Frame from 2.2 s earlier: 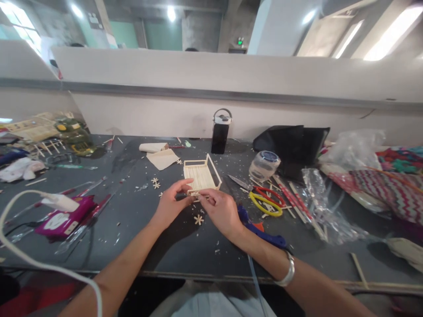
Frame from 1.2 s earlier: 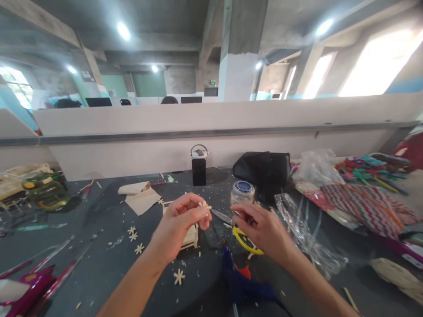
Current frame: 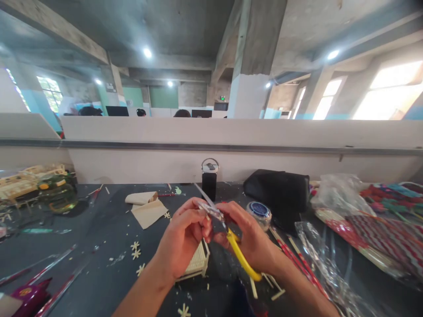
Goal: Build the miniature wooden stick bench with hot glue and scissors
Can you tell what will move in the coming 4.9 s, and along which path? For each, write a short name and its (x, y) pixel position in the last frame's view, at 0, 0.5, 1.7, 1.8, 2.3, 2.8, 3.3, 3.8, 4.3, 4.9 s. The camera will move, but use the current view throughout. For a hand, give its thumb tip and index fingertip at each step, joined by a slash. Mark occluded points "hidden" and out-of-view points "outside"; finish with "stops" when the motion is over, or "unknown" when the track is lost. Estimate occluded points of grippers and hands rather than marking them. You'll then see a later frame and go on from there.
left hand: (207, 213)/(205, 216) (208, 214)/(204, 217) (210, 213)/(207, 216) (210, 213)/(207, 217) (209, 218)/(208, 219) (208, 219)/(205, 223) (208, 214)/(206, 222) (211, 219)/(206, 224) (204, 211)/(203, 210) (208, 209)/(208, 206)
right hand: (215, 235)/(212, 213) (220, 232)/(211, 217) (228, 234)/(210, 208) (227, 235)/(210, 209) (225, 235)/(212, 215) (227, 237)/(214, 216) (224, 232)/(209, 211) (225, 235)/(213, 222) (224, 218)/(219, 211) (224, 225)/(213, 211)

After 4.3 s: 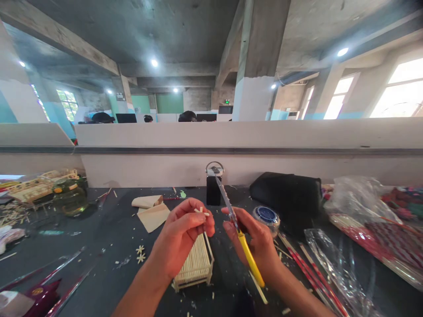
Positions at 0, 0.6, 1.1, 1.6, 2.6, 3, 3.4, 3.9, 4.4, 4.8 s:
small wooden stick snowflake: (202, 212) (207, 210) (209, 214) (208, 218) (207, 213) (208, 214) stops
red and yellow handled scissors: (238, 230) (234, 231) (231, 232) (230, 231) stops
left hand: (206, 215)/(205, 214) (211, 213)/(211, 210) (212, 215)/(211, 214) (213, 224)/(212, 219) (213, 212)/(214, 220) (211, 217)/(214, 223) (213, 219)/(214, 223) stops
right hand: (228, 222)/(223, 215) (229, 230)/(217, 215) (228, 232)/(216, 216) (233, 234)/(215, 213) (225, 234)/(213, 220) (226, 236)/(212, 216) (227, 236)/(211, 217) (227, 238)/(214, 223) (228, 237)/(215, 220) (227, 235)/(212, 218)

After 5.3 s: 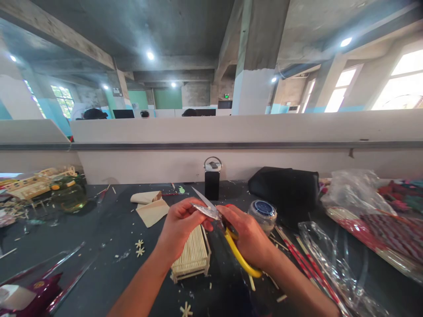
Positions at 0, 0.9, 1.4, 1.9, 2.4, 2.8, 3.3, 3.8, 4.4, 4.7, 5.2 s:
small wooden stick snowflake: (205, 209) (202, 204) (201, 205) (202, 207) (201, 207) (201, 205) (202, 203) (201, 206) (198, 203) stops
red and yellow handled scissors: (224, 224) (227, 222) (223, 222) (224, 222) (226, 224) (235, 215) (230, 219) (225, 222) (226, 223) (224, 222) (225, 219)
left hand: (211, 211)/(210, 214) (201, 200)/(202, 198) (205, 207)/(204, 208) (207, 215)/(205, 211) (206, 211)/(204, 213) (203, 203)/(203, 202) (201, 202)/(201, 200) (205, 209)/(203, 208) (201, 205)/(197, 201) (203, 207)/(201, 203) (201, 205)/(198, 198)
right hand: (224, 231)/(211, 214) (222, 222)/(213, 210) (224, 227)/(210, 209) (228, 229)/(210, 212) (224, 227)/(214, 218) (226, 214)/(221, 206) (222, 218)/(214, 206) (222, 226)/(211, 210) (220, 223)/(210, 209) (224, 226)/(211, 208) (225, 224)/(212, 206)

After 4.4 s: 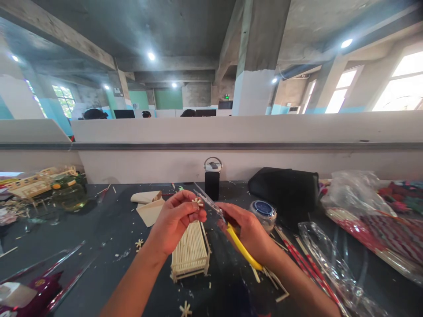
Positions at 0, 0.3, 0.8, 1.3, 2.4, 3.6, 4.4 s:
left hand: (201, 205)/(197, 201) (203, 206)/(201, 202) (201, 205)/(198, 198) (205, 207)/(201, 201) (207, 215)/(206, 210) stops
right hand: (220, 223)/(210, 209) (223, 225)/(211, 208) (225, 224)/(212, 205) (227, 224)/(213, 208) (228, 228)/(210, 206) stops

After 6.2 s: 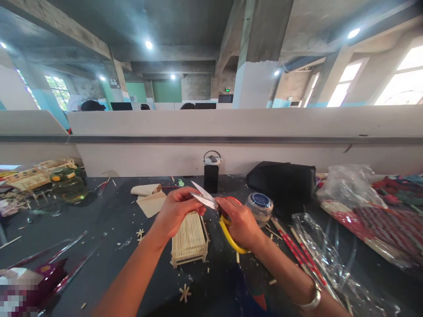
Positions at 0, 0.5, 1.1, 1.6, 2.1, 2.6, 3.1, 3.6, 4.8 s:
small wooden stick snowflake: (200, 198) (202, 200) (198, 194) (199, 195) (200, 197) (198, 198) (198, 199) (196, 196) (194, 187)
red and yellow handled scissors: (221, 212) (221, 212) (232, 204) (223, 211) (222, 210) (222, 213) (222, 213) (224, 211) (230, 201)
left hand: (204, 201)/(203, 199) (207, 204)/(206, 202) (199, 195)/(201, 193) (201, 196)/(203, 196) (203, 202)/(201, 198) (202, 203)/(200, 200) (202, 204)/(201, 202) (200, 199)/(199, 197) (196, 189)/(193, 175)
right hand: (223, 218)/(212, 205) (222, 217)/(211, 206) (225, 202)/(220, 194) (221, 214)/(211, 201) (227, 215)/(211, 199) (227, 217)/(210, 201) (227, 218)/(211, 203) (229, 216)/(216, 204) (222, 206)/(217, 198)

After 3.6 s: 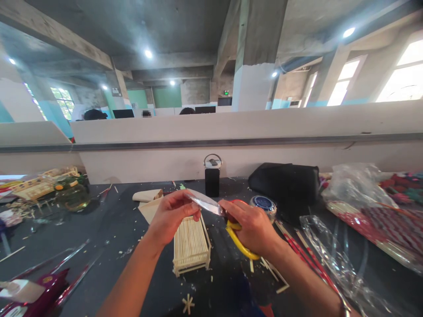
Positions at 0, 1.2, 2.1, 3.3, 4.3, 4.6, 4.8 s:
small wooden stick snowflake: (196, 202) (194, 193) (185, 191) (169, 251) (191, 288) stops
red and yellow handled scissors: (225, 217) (231, 206) (229, 210) (227, 239) stops
left hand: (200, 205)/(199, 203) (197, 194)/(193, 181) (185, 191)/(183, 182) (174, 255)/(169, 248) (193, 296)/(194, 287) (192, 294)/(191, 284) (194, 297)/(193, 286)
right hand: (231, 221)/(218, 209) (224, 211)/(218, 203) (226, 215)/(224, 206) (210, 256)/(203, 254) (199, 281)/(198, 289) (198, 291)/(191, 283) (199, 285)/(195, 286)

